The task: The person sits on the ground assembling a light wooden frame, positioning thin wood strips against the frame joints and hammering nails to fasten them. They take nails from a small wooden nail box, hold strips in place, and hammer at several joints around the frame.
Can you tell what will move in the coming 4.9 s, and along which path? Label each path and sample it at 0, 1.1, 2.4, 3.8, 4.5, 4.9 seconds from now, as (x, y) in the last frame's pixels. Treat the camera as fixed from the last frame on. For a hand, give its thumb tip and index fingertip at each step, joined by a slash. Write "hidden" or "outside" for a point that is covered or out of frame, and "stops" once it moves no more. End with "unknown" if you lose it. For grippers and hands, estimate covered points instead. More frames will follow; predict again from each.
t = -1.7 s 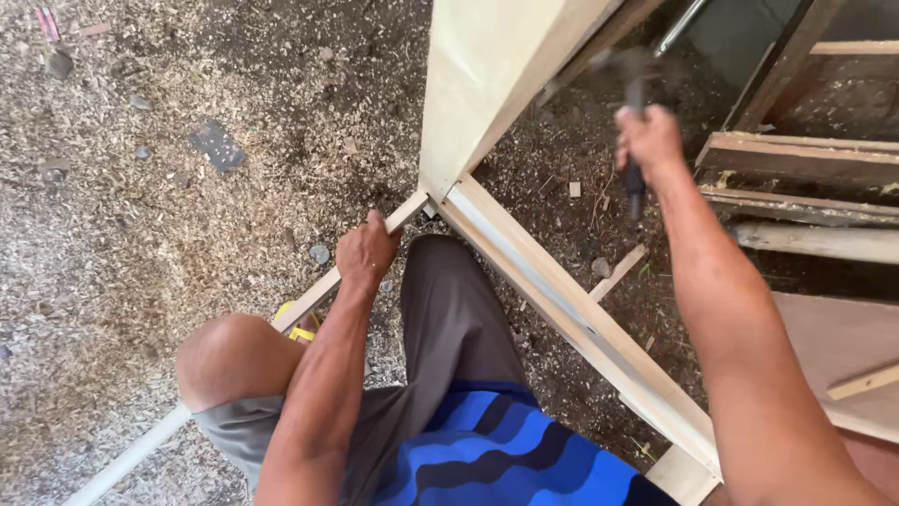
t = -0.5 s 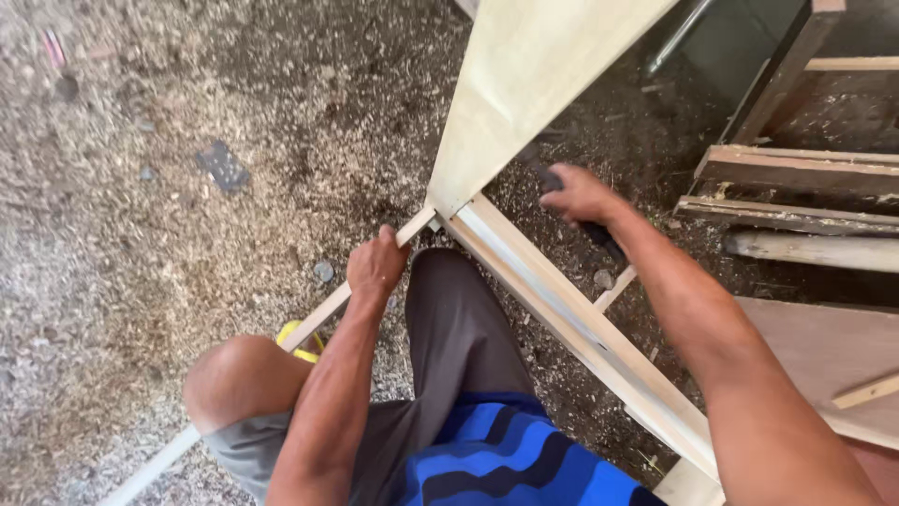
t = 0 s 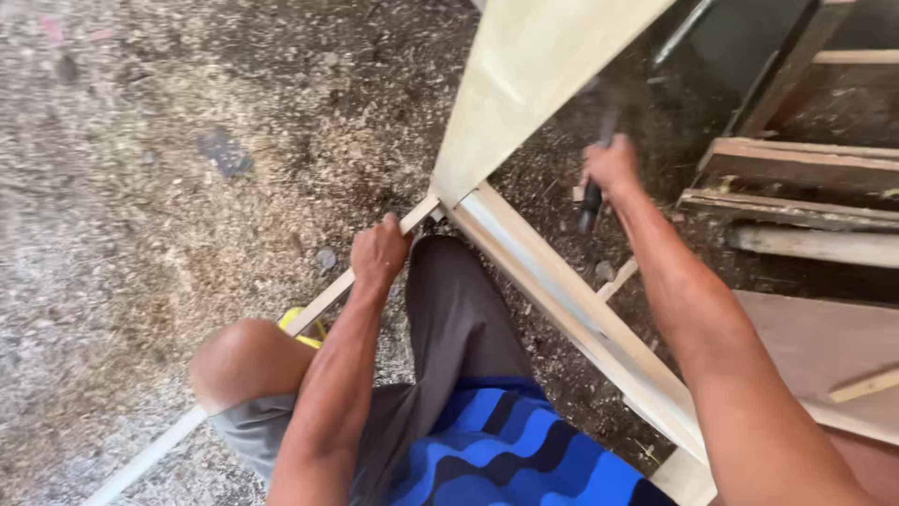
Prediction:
claw hammer with black handle: (605, 138) (593, 141) (613, 138) (556, 187) (559, 167) (517, 183)
left hand: (409, 229)/(389, 230) (405, 227)/(392, 231) (405, 225)/(395, 226) (407, 226)/(399, 232) (410, 214)/(403, 219) (408, 207)/(403, 214)
right hand: (581, 157)/(588, 155) (566, 158)/(576, 147) (575, 157)/(585, 152) (532, 181)/(539, 174) (525, 178)/(530, 165) (514, 201)/(521, 188)

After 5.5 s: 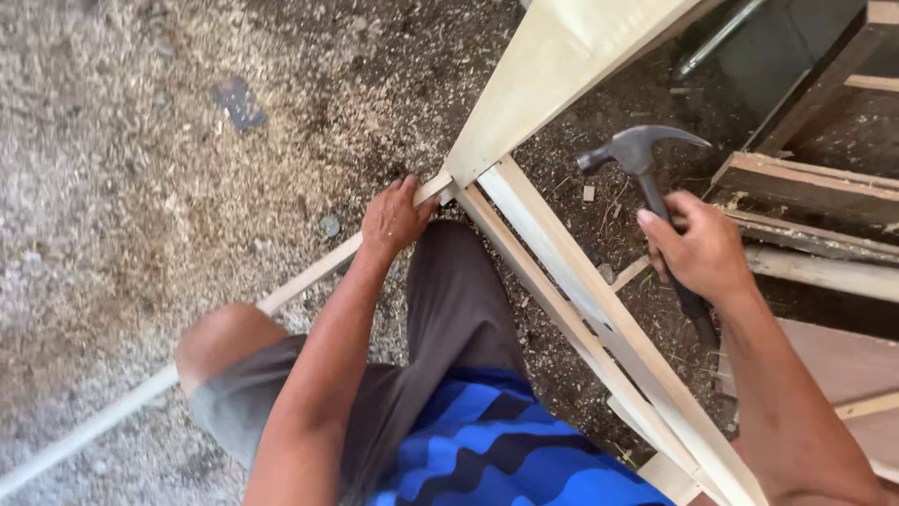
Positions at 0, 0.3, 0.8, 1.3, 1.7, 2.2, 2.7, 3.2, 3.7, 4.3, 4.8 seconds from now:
claw hammer with black handle: (656, 204) (679, 256) (491, 220) (495, 203) (486, 223) (495, 217) (460, 220) (467, 309) (468, 330) (434, 242) (460, 214)
long thin wood strip: (270, 302) (257, 322) (264, 315) (258, 320) (259, 322) (264, 324) (203, 358) (62, 399) stops
left hand: (437, 197)/(414, 187) (424, 220)/(407, 213) (426, 221)/(408, 207) (427, 217)/(404, 212) (432, 214)/(413, 212) (450, 211)/(431, 202) (450, 224)/(432, 199) (442, 292)/(431, 276) (418, 288)/(406, 286) (383, 243)/(381, 236) (436, 220)/(425, 213)
right hand: (642, 221)/(646, 224) (643, 269)/(656, 260) (480, 243)/(496, 233) (492, 227)/(499, 221) (487, 233)/(491, 219) (480, 234)/(491, 215) (461, 241)/(464, 232) (447, 317)/(454, 316) (445, 337)/(451, 337) (407, 247)/(418, 256) (456, 188)/(455, 198)

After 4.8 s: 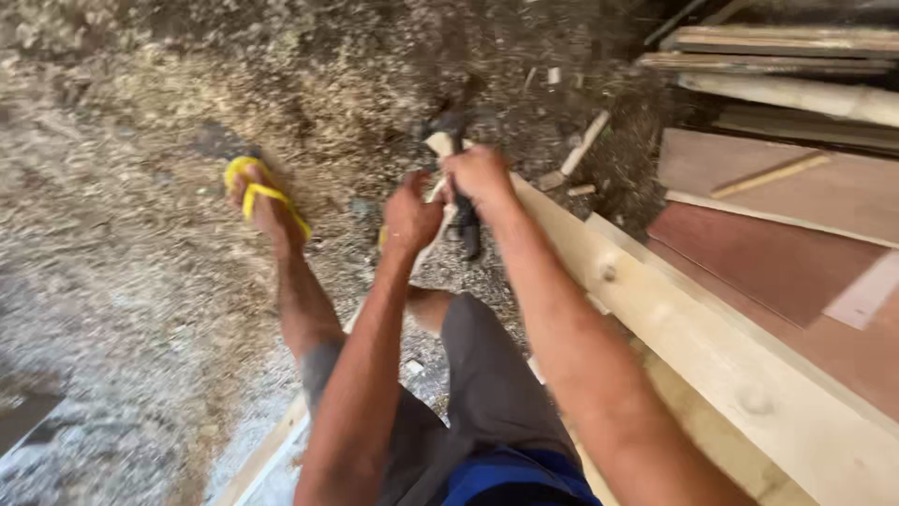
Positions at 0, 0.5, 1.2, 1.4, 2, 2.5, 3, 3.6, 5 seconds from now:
claw hammer with black handle: (461, 176) (464, 123) (520, 175) (592, 118) (534, 172) (603, 117) (539, 176) (544, 169) (464, 319)
long thin wood strip: (288, 429) (288, 429) (355, 319) (355, 323) (361, 309) (356, 315) (360, 306) (355, 311) (267, 413)
left hand: (443, 187)/(424, 172) (434, 175)/(402, 166) (448, 239)/(421, 198) (443, 241)/(420, 201) (463, 224)/(426, 198) (466, 220)/(430, 189) (464, 220)/(427, 191) (462, 219)/(425, 186) (421, 277)/(422, 271)
right hand: (449, 152)/(451, 160) (460, 129)/(467, 124) (536, 177)/(542, 161) (570, 135)/(584, 111) (546, 183)/(550, 165) (557, 151)/(575, 129) (551, 178)/(553, 152) (543, 192)/(544, 158) (459, 325)/(453, 334)

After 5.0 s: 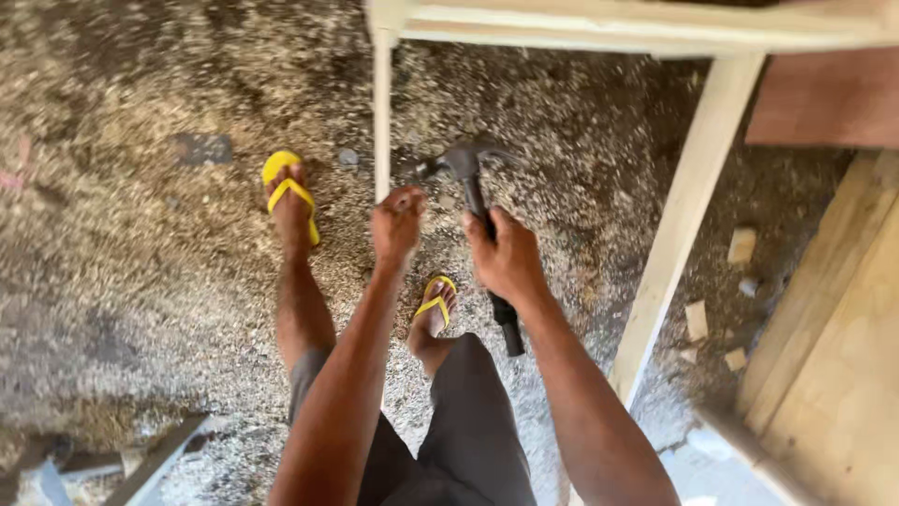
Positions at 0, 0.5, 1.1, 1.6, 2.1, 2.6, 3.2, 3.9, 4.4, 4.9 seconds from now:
claw hammer with black handle: (478, 211) (518, 247) (401, 252) outside outside outside outside outside outside outside
left hand: (421, 189)/(424, 183) (460, 213)/(463, 212) (344, 253)/(344, 245) outside outside outside outside outside outside outside
right hand: (467, 219)/(477, 237) (495, 248)/(507, 265) (367, 279)/(395, 281) outside outside outside outside outside outside outside

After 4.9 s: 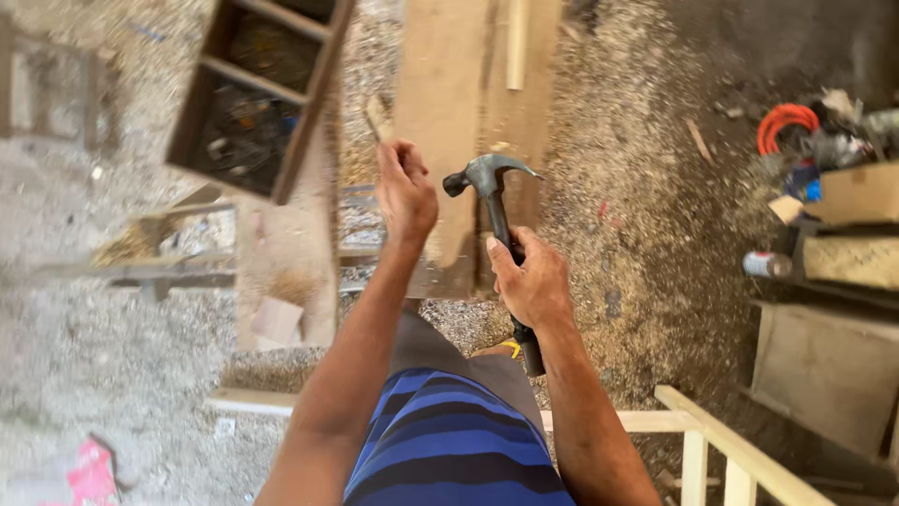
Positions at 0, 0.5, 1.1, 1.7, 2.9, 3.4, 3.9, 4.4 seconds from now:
claw hammer with black handle: (500, 228) (773, 409) outside (833, 439) (736, 415) (723, 406) stops
small metal nails: (400, 150) (688, 305) (762, 427) (783, 387) (684, 420) stops
left hand: (412, 149)/(413, 152) (696, 313)/(689, 316) (769, 434)/(765, 436) (795, 391)/(788, 395) (683, 420)/(683, 419) stops
right hand: (497, 244)/(499, 249) (758, 401)/(745, 411) (809, 498)/(790, 501) (821, 437)/(825, 438) (739, 423)/(745, 422) (735, 422)/(739, 420) (740, 417)/(738, 415) (737, 410)/(740, 414)

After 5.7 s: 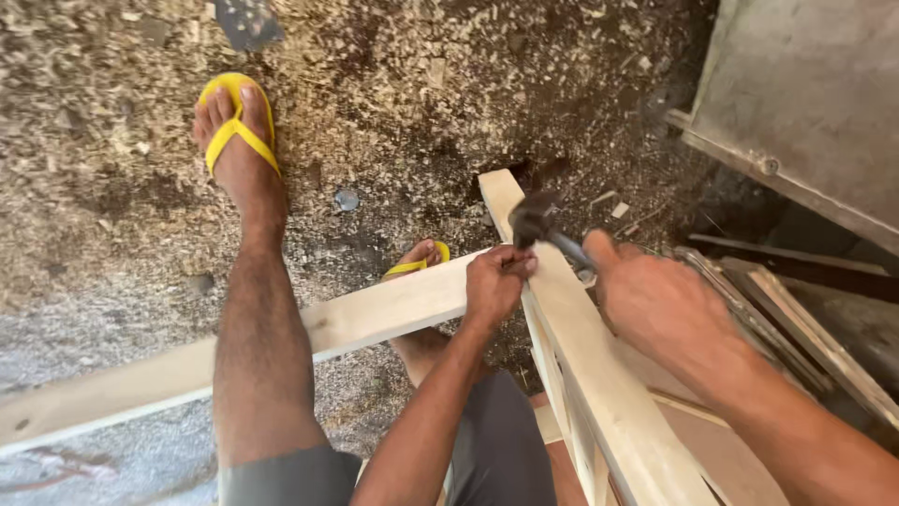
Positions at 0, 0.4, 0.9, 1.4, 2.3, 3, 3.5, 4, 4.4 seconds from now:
claw hammer with black handle: (570, 249) (582, 242) (620, 220) (568, 270) (585, 168) (562, 165) (584, 147) (547, 224) (549, 232)
small metal nails: (528, 254) (528, 255) (488, 219) (486, 209) (515, 226) (516, 232) (517, 237) (515, 242) (513, 247)
left hand: (532, 264)/(530, 261) (530, 267)/(528, 260) (476, 218)/(491, 218) (492, 208)/(494, 200) (517, 231)/(520, 224) (519, 234)/(517, 229) (521, 240)/(519, 239) (524, 242)/(516, 238) (519, 240)/(509, 235)
right hand: (608, 272)/(614, 253) (608, 255)/(625, 250) (608, 267)/(623, 253) (596, 287)/(604, 298) (594, 210)/(614, 197) (579, 213)/(592, 190) (581, 195)/(601, 185) (582, 214)/(592, 195) (587, 242)/(579, 219)

